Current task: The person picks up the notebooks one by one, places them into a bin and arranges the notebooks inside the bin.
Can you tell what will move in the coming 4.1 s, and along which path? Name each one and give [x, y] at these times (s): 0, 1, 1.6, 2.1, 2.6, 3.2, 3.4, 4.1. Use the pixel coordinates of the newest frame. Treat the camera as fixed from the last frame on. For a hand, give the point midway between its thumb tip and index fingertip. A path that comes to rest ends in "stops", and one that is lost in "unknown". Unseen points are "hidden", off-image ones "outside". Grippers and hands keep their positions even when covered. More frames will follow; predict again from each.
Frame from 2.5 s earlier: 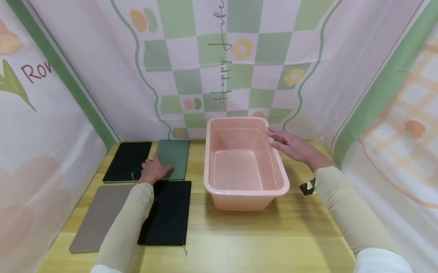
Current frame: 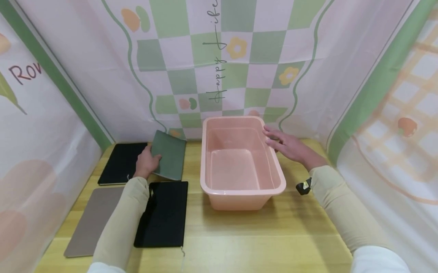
green notebook: [168, 155] [163, 142] [168, 131] [181, 126] [192, 120] [208, 120] [215, 121] [228, 125]
left hand: [164, 149] [154, 138] [158, 126] [169, 118] [181, 113] [198, 109] [205, 109] [220, 113]

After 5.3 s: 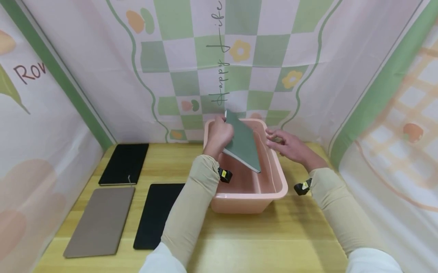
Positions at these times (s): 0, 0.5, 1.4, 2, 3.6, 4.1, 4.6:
green notebook: [241, 142] [243, 144] [244, 154] [245, 158] hidden [243, 168] [242, 170]
left hand: [235, 122] [239, 123] [241, 134] [243, 138] unknown

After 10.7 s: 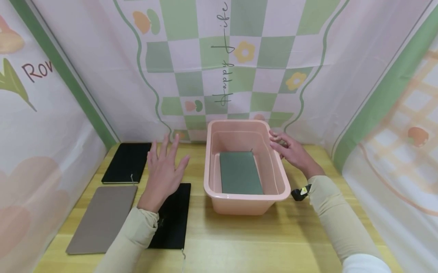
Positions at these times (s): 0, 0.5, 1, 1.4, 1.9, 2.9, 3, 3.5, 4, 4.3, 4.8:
left hand: [192, 146] [182, 152] [175, 162] [172, 169] [171, 179] [166, 196] [167, 199] [168, 202] [166, 195] stops

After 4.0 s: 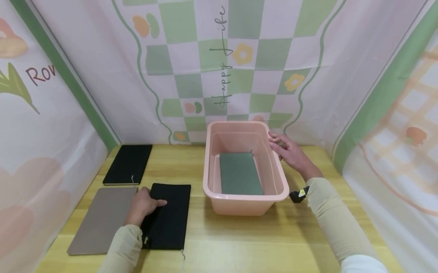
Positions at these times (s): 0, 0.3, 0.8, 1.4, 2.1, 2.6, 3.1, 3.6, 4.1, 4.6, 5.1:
black notebook with ribbon: [166, 215] [166, 215] [166, 214] [168, 211] [166, 205] [164, 201] [162, 191] [161, 177] [161, 167] [166, 157] [173, 150]
left hand: [166, 195] [166, 195] [166, 194] [168, 188] [164, 180] [161, 175] [157, 166] [154, 153] [153, 143] [155, 134] [161, 126]

